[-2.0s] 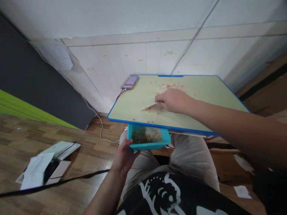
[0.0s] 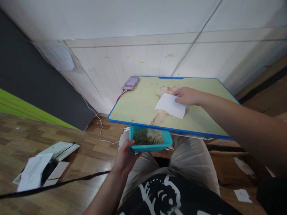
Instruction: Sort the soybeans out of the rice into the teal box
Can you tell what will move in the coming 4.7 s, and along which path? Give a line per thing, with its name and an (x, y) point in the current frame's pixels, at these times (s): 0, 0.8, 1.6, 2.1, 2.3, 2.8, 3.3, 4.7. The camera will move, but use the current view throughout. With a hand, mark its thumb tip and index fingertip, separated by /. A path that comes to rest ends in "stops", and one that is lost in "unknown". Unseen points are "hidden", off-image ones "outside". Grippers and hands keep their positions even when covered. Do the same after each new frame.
teal plastic box: (150, 139) (151, 139) (152, 138) (153, 139) (155, 139) (156, 141) (150, 139) (140, 136)
white scraper card: (170, 106) (165, 112) (157, 117) (185, 107) (186, 115) (163, 120) (168, 104) (137, 112)
left hand: (135, 141)/(136, 137) (136, 141)/(137, 135) (137, 140)/(138, 134) (138, 141)/(139, 135) (140, 141)/(140, 135) (142, 142)/(142, 135) (135, 141)/(135, 137) (125, 141)/(126, 135)
right hand: (177, 102)/(171, 102) (172, 108)/(165, 109) (162, 110)/(154, 110) (192, 104)/(187, 102) (192, 111)/(188, 110) (171, 116)/(165, 115) (175, 101)/(170, 100) (140, 106)/(134, 106)

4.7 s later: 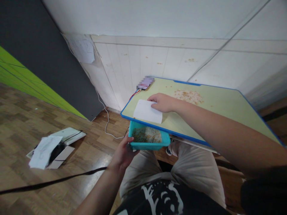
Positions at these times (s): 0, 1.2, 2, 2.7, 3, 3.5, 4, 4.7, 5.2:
teal plastic box: (148, 136) (169, 145) (174, 146) (175, 146) stops
white scraper card: (148, 112) (217, 105) (184, 96) (183, 97) (184, 100) (184, 104) (185, 110) (180, 97) (158, 94)
left hand: (134, 138)/(135, 132) (155, 145)/(154, 139) (160, 146)/(158, 139) (160, 145)/(158, 139) (160, 145)/(159, 139) (160, 145)/(159, 140) (160, 145)/(160, 139) (161, 145)/(161, 141) (161, 145)/(159, 139)
right hand: (154, 106)/(146, 105) (238, 103)/(230, 104) (193, 92)/(186, 92) (192, 93)/(184, 92) (193, 96)/(184, 96) (195, 101)/(188, 103) (196, 107)/(189, 109) (191, 95)/(184, 95) (167, 89)/(161, 90)

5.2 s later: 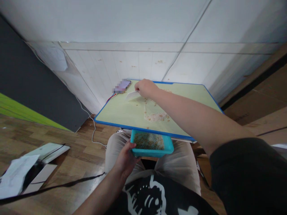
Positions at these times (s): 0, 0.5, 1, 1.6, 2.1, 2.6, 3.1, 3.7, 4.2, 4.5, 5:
white scraper card: (133, 96) (138, 102) (150, 113) (176, 91) (180, 104) (167, 108) (163, 115) (160, 117) (159, 119) (162, 109) (172, 117)
right hand: (140, 90)/(136, 91) (146, 98)/(143, 100) (158, 105)/(155, 109) (182, 89)/(176, 87) (186, 101)/(181, 100) (173, 105)/(169, 105) (168, 111)/(164, 113) (165, 113)/(161, 114) (163, 116)/(161, 116) (166, 107)/(164, 105) (175, 115)/(174, 116)

